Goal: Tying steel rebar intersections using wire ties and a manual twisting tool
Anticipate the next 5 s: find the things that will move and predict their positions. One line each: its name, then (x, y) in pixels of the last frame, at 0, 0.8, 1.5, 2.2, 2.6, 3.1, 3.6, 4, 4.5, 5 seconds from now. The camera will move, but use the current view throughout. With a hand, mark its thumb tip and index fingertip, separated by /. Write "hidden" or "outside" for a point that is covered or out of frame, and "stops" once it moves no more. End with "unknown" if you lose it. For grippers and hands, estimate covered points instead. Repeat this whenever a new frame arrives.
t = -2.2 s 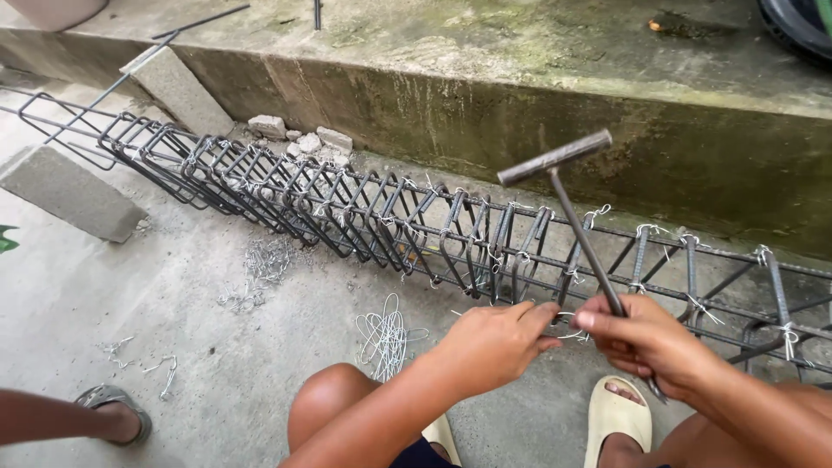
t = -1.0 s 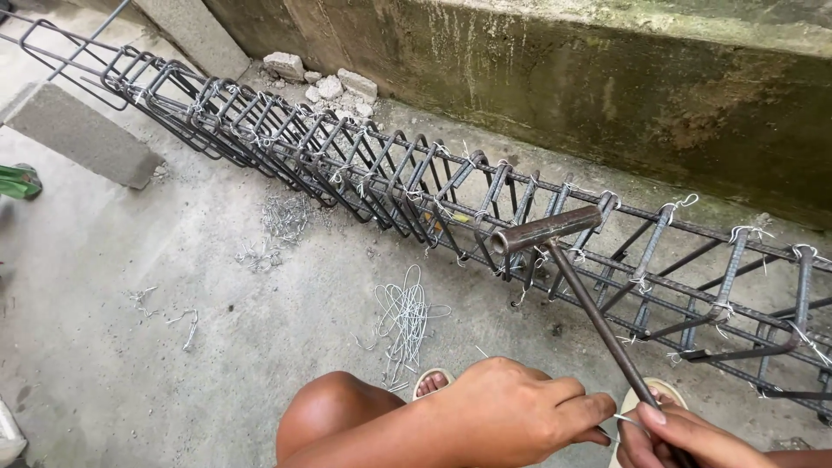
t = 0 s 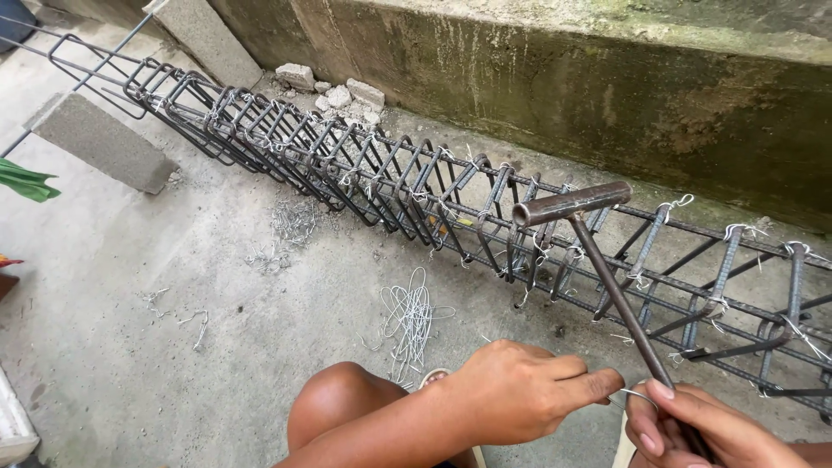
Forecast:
T-handled metal twisting hook: (624, 309) (596, 331) (597, 321) (592, 318) (781, 207) outside (804, 204) (759, 230) (732, 241) (771, 207)
looped silver tie wire: (630, 393) (613, 409) (614, 401) (611, 381) (557, 337) (535, 333) (523, 329) (519, 326) stops
left hand: (578, 390)/(609, 376) (585, 397)/(605, 382) (578, 388)/(607, 383) (581, 373)/(599, 358) (540, 344)/(540, 329) (522, 345)/(517, 327) (508, 342)/(504, 325) (505, 337)/(503, 322) (500, 336)/(498, 321) (497, 335)/(496, 318)
right hand: (654, 381)/(658, 446) (628, 386)/(602, 447) (632, 387)/(646, 432) (620, 357)/(633, 413) (798, 276)/(767, 283) outside (824, 235)/(810, 270) (776, 256)/(771, 299) (750, 267)/(749, 305) (780, 265)/(755, 288)

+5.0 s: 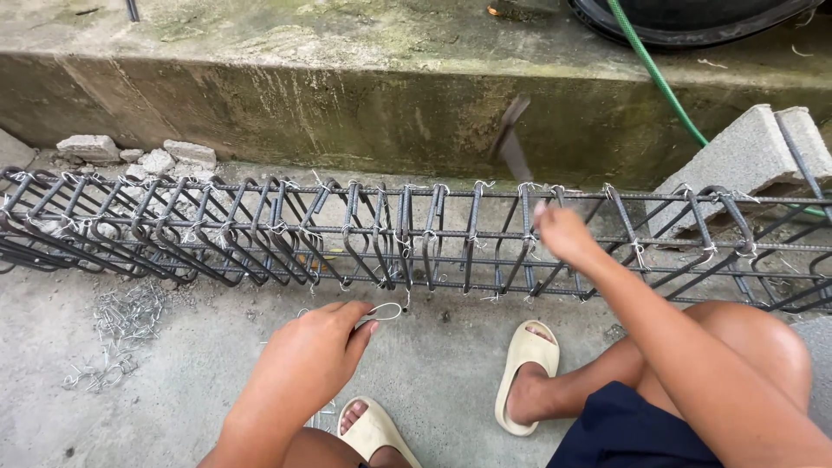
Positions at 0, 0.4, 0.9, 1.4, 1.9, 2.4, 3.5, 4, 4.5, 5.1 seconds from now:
T-handled metal twisting hook: (524, 175) (575, 135) (587, 126) (577, 201) (568, 218) (599, 205) (660, 196) outside (728, 188) (687, 237)
right hand: (541, 212)/(537, 233) (576, 171)/(560, 192) (598, 168)/(583, 183) (592, 221)/(582, 245) (583, 250)/(572, 258) (618, 226)/(623, 256) (685, 216)/(702, 250) outside/(806, 217) (754, 224)/(754, 259) (730, 260)/(764, 274)

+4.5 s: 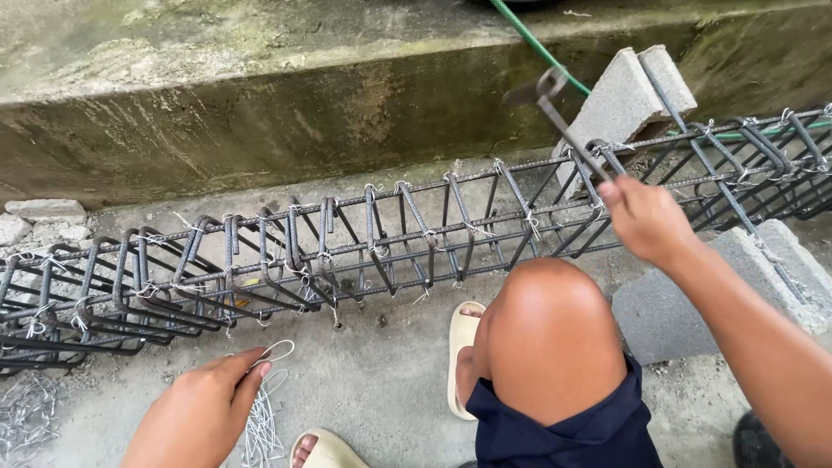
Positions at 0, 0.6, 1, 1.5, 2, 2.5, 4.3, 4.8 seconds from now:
T-handled metal twisting hook: (582, 151) (562, 200) (542, 195) (463, 200) (453, 172) (464, 140) hidden hidden
looped silver tie wire: (272, 354) (276, 355) (277, 353) (276, 355) (271, 359) (272, 357) (103, 326) outside
left hand: (256, 374)/(260, 362) (259, 377)/(262, 363) (263, 374)/(261, 372) (262, 377)/(262, 369) (256, 381)/(253, 385) (257, 377)/(256, 380) (119, 276)/(142, 273) (44, 300)/(57, 302)
right hand: (608, 179)/(616, 209) (598, 214)/(627, 220) (579, 210)/(612, 212) (501, 209)/(529, 202) (486, 177)/(524, 180) (513, 158)/(542, 175) unknown

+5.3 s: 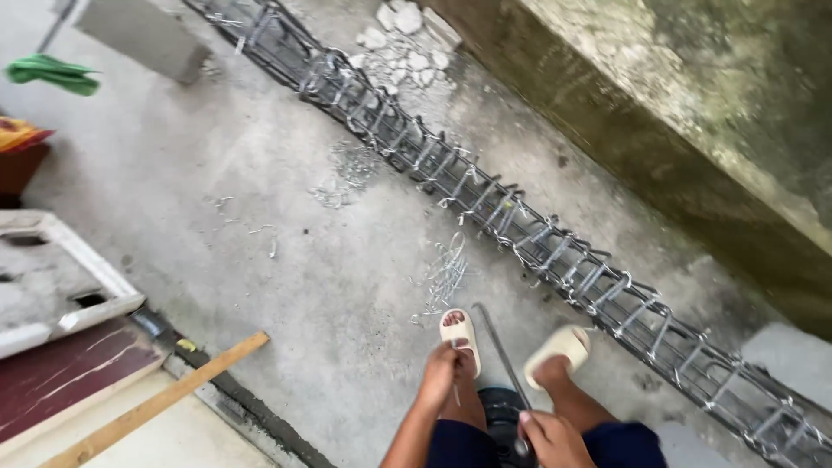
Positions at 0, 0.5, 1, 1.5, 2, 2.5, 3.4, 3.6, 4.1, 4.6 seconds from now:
T-handled metal twisting hook: (511, 372) (561, 293) (554, 235) (551, 235) (491, 247) (493, 249) (491, 240) (496, 239) (500, 233) (510, 232)
looped silver tie wire: (455, 371) (468, 304) (503, 269) (482, 209) (475, 167) hidden hidden hidden hidden hidden
left hand: (455, 354)/(469, 346) (464, 311)/(471, 306) (497, 282)/(505, 277) (468, 225)/(476, 222) (469, 172)/(470, 174) (482, 166)/(477, 169) (485, 169)/(484, 175) (481, 165)/(482, 169) (489, 176)/(486, 177) (502, 162)/(496, 170)
right hand: (528, 424)/(524, 439) (569, 327)/(569, 309) (557, 253)/(556, 246) (550, 255)/(544, 256) (495, 268)/(491, 260) (510, 274)/(493, 261) (516, 267)/(489, 244) (522, 278)/(500, 247) (519, 270)/(511, 280) (529, 271)/(515, 274)

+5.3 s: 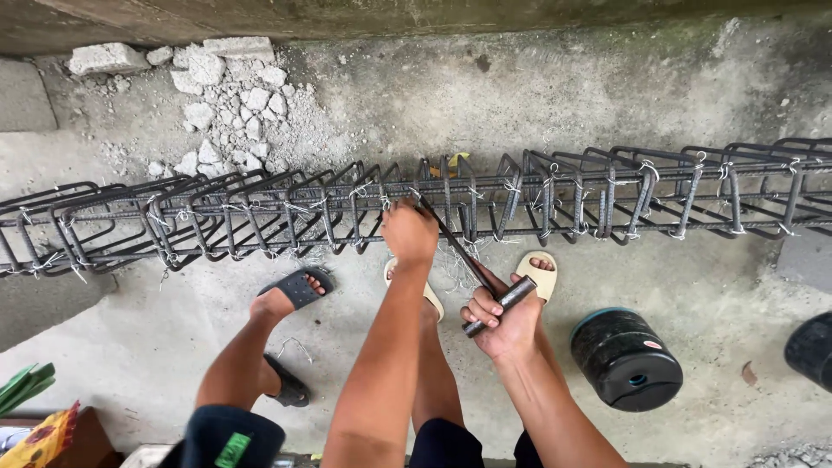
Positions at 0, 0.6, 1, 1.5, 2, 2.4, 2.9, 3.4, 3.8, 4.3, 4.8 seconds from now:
T-handled metal twisting hook: (465, 259) (456, 222) (441, 188) (371, 144) (386, 184) (396, 213) (408, 247) (419, 251) (415, 246) (364, 239) (361, 242)
looped silver tie wire: (406, 203) (402, 206) (398, 208) (393, 211) hidden hidden hidden hidden (385, 214) (362, 218) (364, 223)
left hand: (420, 209)/(415, 206) (421, 215)/(420, 204) (414, 213)/(418, 205) (420, 232)/(414, 213) (415, 229)/(416, 212) (396, 232)/(415, 220) (414, 219)/(408, 229) (425, 224)/(419, 233) (397, 222)/(422, 234) (345, 414)/(357, 423) (353, 434)/(370, 441)
right hand: (516, 277)/(471, 259) (501, 220)/(469, 222) (466, 166)/(467, 197) (339, 92)/(386, 120) (308, 237)/(352, 208) (369, 276)/(388, 260) (392, 300)/(388, 288) (392, 314)/(408, 306) (402, 267)/(407, 272) (376, 254)/(376, 256) (390, 272)/(395, 274)

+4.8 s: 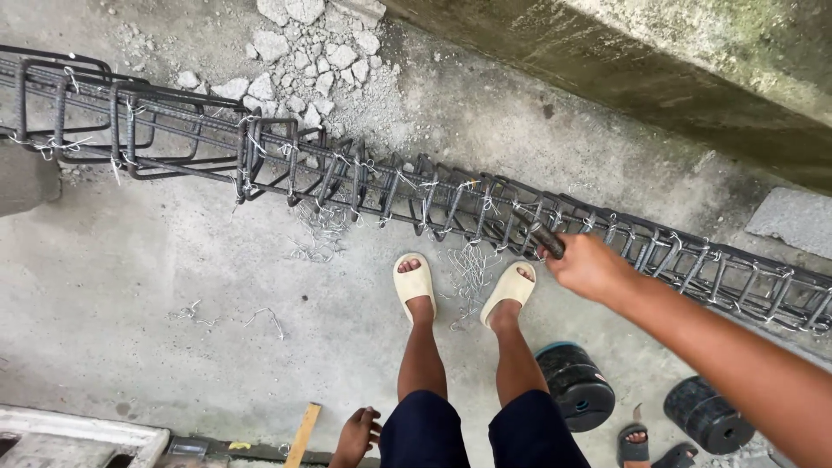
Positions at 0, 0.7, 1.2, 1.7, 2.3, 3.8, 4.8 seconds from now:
T-handled metal twisting hook: (523, 221) (598, 213) (591, 188) (619, 178) (684, 257) (627, 208) (572, 404)
looped silver tie wire: (487, 203) (498, 197) (477, 193) (544, 190) (578, 200) stops
left hand: (367, 408)/(380, 418) (387, 422)/(401, 433) (467, 320)/(462, 314) (542, 230)/(529, 190) (533, 229)/(525, 196) (504, 423)/(508, 419) unknown
right hand: (555, 258)/(548, 260) (664, 240)/(633, 210) (727, 184)/(690, 177) (681, 177)/(661, 162) (742, 287)/(738, 284) (627, 273)/(625, 272) (564, 450)/(571, 447)

